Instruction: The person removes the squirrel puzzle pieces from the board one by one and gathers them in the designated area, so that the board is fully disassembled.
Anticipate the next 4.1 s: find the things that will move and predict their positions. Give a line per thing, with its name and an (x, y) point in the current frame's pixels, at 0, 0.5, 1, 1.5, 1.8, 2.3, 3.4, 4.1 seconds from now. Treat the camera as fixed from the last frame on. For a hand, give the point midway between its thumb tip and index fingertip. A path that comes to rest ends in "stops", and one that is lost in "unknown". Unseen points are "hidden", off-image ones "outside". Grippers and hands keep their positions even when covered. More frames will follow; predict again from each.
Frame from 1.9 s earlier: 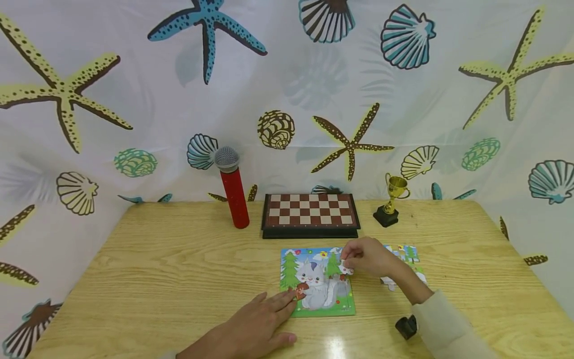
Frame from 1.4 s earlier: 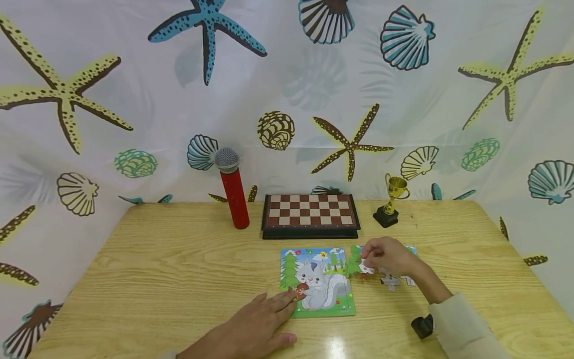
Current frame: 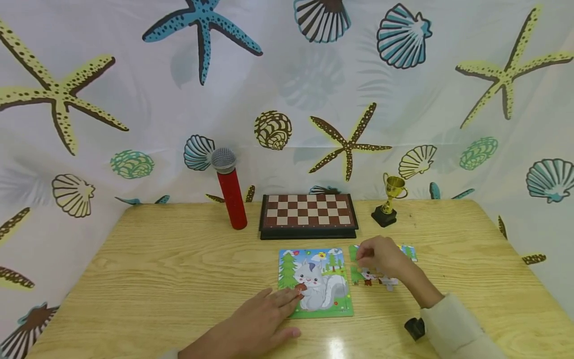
puzzle corner piece with grass and tail base: (340, 303) (340, 303) (340, 303) (335, 299) (337, 296) (363, 293) (422, 304) (424, 305)
left hand: (285, 302) (300, 308) (299, 311) unknown
right hand: (336, 254) (317, 273) (314, 277) (315, 271) (317, 269) (341, 265) (388, 275) (389, 274)

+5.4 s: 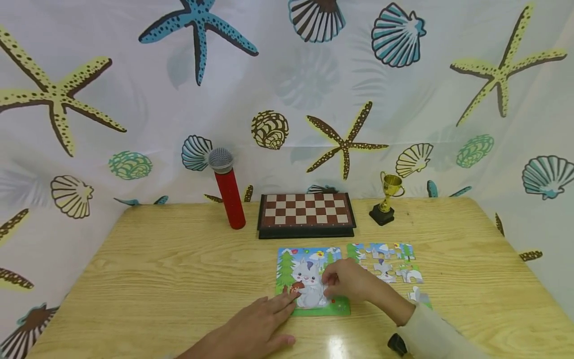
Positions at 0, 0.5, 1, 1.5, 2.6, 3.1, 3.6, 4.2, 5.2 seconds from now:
puzzle edge piece with gray squirrel body: (312, 302) (310, 302) (309, 301) (312, 300) (378, 298) (390, 304) stops
left hand: (282, 307) (281, 308) (280, 308) (281, 308) (280, 307) (281, 307) (281, 308) (281, 307) (265, 304)
right hand: (306, 277) (299, 286) (299, 286) (302, 278) (357, 274) (367, 281) (365, 277) (326, 271) (273, 277)

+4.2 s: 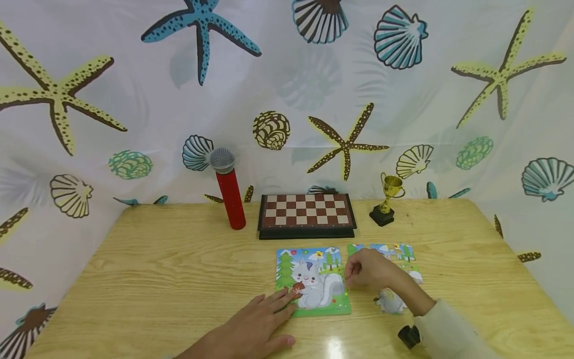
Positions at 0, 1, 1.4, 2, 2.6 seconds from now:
puzzle corner piece with tree trunk and acorn: (287, 290) (288, 301) (287, 300) (301, 295) (348, 296)
left hand: (282, 308) (266, 305) unknown
right hand: (326, 272) (274, 277) (275, 274) (290, 268) (328, 267)

